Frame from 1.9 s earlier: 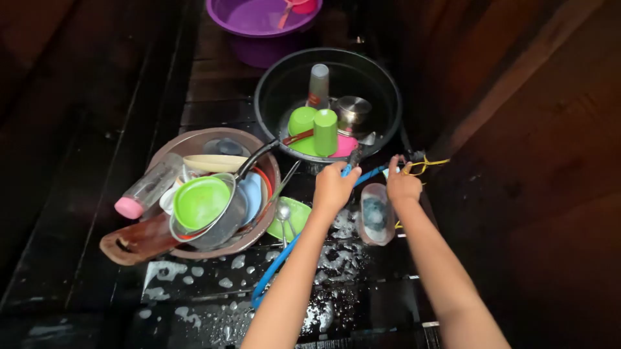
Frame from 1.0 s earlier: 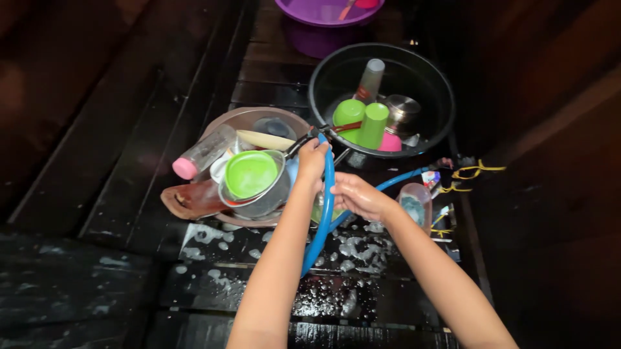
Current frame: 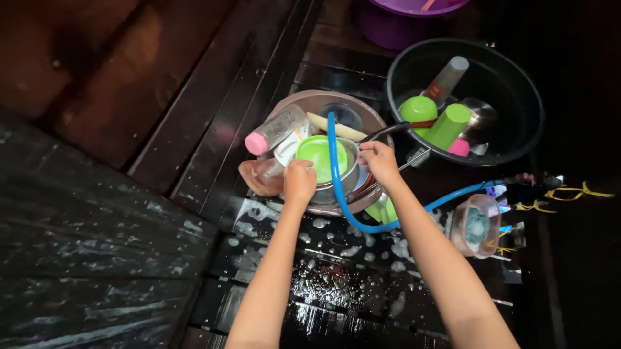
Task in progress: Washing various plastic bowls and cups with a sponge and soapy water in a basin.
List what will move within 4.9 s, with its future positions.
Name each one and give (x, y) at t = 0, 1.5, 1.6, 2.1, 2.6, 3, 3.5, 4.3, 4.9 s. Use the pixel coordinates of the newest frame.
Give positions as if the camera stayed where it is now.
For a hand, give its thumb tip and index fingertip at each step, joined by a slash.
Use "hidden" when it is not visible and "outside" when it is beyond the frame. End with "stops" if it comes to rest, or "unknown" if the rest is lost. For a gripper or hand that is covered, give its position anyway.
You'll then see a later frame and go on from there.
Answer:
round green bowl: (319, 157) (301, 131) (298, 134) (307, 127) (320, 127) (336, 133) (386, 139) (415, 154) (429, 158)
left hand: (310, 169)/(311, 164) (296, 147)/(280, 138) (296, 155)/(278, 136) (303, 151)/(283, 128) (313, 150)/(298, 128) (329, 151)/(312, 126) (369, 156)/(356, 128) (394, 167)/(382, 138) (406, 172)/(396, 140)
right hand: (363, 153)/(360, 147) (305, 170)/(303, 165) (307, 172)/(301, 160) (313, 145)/(319, 148) (326, 152)/(332, 159) (356, 124)/(351, 117) (395, 154)/(387, 147) (423, 162)/(406, 152) (423, 162)/(407, 152)

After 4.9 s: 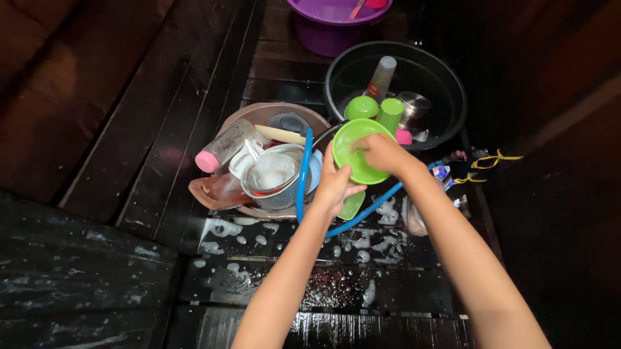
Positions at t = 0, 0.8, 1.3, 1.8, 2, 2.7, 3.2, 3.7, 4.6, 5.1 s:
round green bowl: (364, 150) (368, 156) (374, 158) (370, 167) (374, 176) (378, 174) (373, 176) (369, 169) stops
square green bowl: (351, 205) (351, 205) (351, 205) (351, 205) (351, 205) (351, 205) (351, 205) (351, 205) (339, 191) (345, 188)
left hand: (350, 166)/(338, 139) (352, 168)/(337, 141) (355, 167)/(343, 141) (351, 180)/(334, 157) (356, 192)/(346, 171) (363, 201)/(358, 194) (343, 210)/(340, 205) (329, 226)/(324, 208) (324, 213)/(321, 215) (330, 216)/(328, 216)
right hand: (366, 155)/(351, 148) (366, 163)/(346, 155) (369, 166)/(355, 157) (398, 161)/(407, 141) (384, 187)/(383, 191) (379, 197)/(377, 196) (373, 198)/(370, 199) (349, 207)/(352, 213) (349, 215)/(348, 210) (364, 212)/(363, 211)

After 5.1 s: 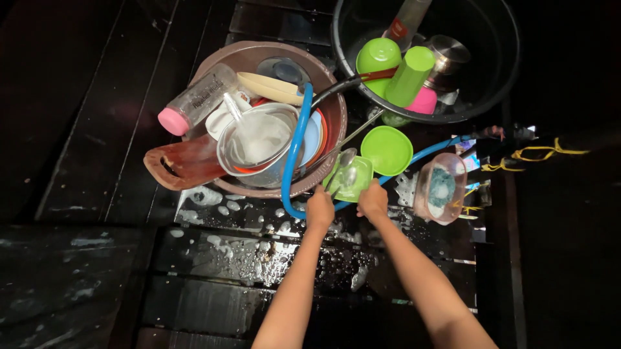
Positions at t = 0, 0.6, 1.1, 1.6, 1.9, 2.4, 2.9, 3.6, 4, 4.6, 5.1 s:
square green bowl: (349, 178) (364, 177) (388, 174) (426, 168) (421, 169) (419, 178) (399, 184) (371, 192) (369, 195) (366, 193) (374, 179)
metal spoon: (344, 177) (343, 169) (359, 171) (360, 169) (373, 174) (396, 215) stops
metal spoon: (341, 165) (350, 158) (356, 152) (359, 155) hidden hidden hidden hidden hidden hidden hidden
left hand: (328, 192)/(325, 190) (327, 194)/(327, 187) (336, 185)/(334, 183) (341, 180)/(340, 184) (362, 182)/(348, 167) (371, 158)/(371, 186) (355, 147)/(369, 169) (344, 157)/(356, 170) (337, 148)/(356, 161) (333, 147)/(350, 151) (342, 148)/(356, 153)
right hand: (368, 192)/(366, 189) (379, 190)/(381, 184) (398, 188)/(395, 183) (430, 186)/(426, 178) (427, 184)/(423, 177) (427, 183)/(421, 177) (416, 171)/(409, 173) (369, 165)/(358, 144) (364, 184)/(358, 178) (365, 192)/(352, 186) (348, 173)/(347, 164)

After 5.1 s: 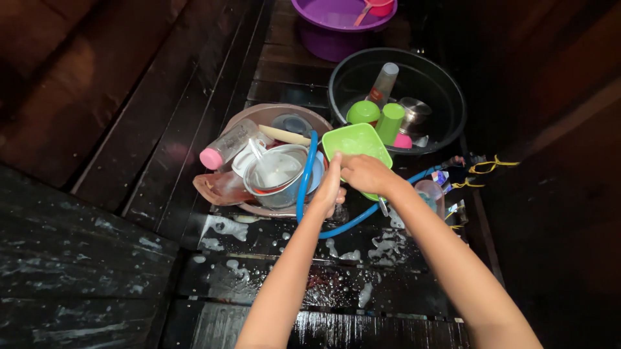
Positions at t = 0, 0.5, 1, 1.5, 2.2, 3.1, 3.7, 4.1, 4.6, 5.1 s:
square green bowl: (356, 149) (351, 148) (356, 152) (354, 151) (345, 155) (347, 153) (341, 158) (341, 162) (344, 161) (350, 156)
metal spoon: hidden hidden hidden hidden hidden hidden hidden (310, 146) (315, 142) (318, 123)
left hand: (336, 153)/(347, 164) (333, 153)/(343, 158) (336, 155)/(347, 165) (338, 156)/(346, 164) (327, 158)/(339, 169) (328, 156)/(339, 163) (323, 164)/(322, 165) (321, 171)/(320, 164) (324, 176)/(322, 158) (329, 163)/(325, 147)
right hand: (341, 168)/(340, 167) (358, 168)/(369, 174) (352, 179)/(332, 166) (355, 164)/(352, 150) (342, 175)/(348, 180) (349, 183)/(341, 176) (366, 161)/(371, 158) (357, 172)/(353, 169) (357, 171)/(353, 163) (362, 167)/(358, 156)

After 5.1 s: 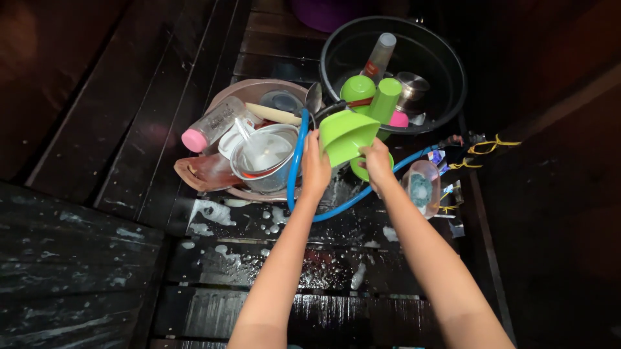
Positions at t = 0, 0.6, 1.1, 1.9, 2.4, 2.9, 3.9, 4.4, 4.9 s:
square green bowl: (347, 138) (348, 144) (354, 161) (353, 182) (363, 186) (359, 180) (361, 133) (320, 129) (346, 138)
metal spoon: (313, 103) (352, 127) (377, 142) (381, 177) (355, 159) hidden hidden hidden hidden
soapy blue-green sponge: (420, 190) (420, 190) (420, 190) (420, 190) (408, 183) (416, 170) (323, 140) (317, 176) (311, 173)
left hand: (325, 146)/(321, 129) (338, 165)/(344, 159) (340, 178)/(348, 168) (340, 183)/(345, 189) (349, 183)/(357, 192) (345, 177)/(350, 185) (325, 134)/(316, 113) (292, 127)/(289, 103) (312, 134)/(308, 115)
right hand: (360, 150)/(355, 138) (373, 135)/(348, 141) (375, 162)/(369, 159) (393, 176)/(387, 172) (388, 213)/(393, 197) (420, 165)/(419, 166) (341, 136)/(348, 114) (341, 156)/(332, 143) (326, 156)/(314, 126)

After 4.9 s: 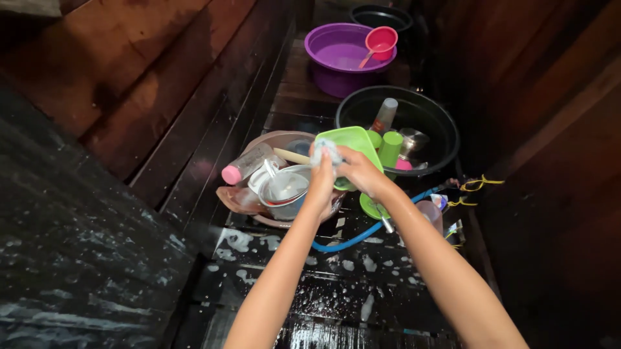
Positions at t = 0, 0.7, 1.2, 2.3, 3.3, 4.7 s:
square green bowl: (349, 155) (346, 151) (368, 156) (363, 146) (359, 151) (350, 149)
soapy blue-green sponge: (326, 152) (336, 164) (349, 142) (335, 146) (359, 138) (352, 152)
left hand: (325, 150)/(321, 140) (319, 143)/(321, 131) (342, 148)/(342, 134) (333, 141)/(335, 132) (345, 145)/(345, 136) (336, 139)/(336, 135)
right hand: (335, 168)/(326, 147) (344, 168)/(330, 154) (347, 149)/(353, 133) (341, 162)/(339, 139) (361, 152)/(361, 141) (362, 165)/(351, 155)

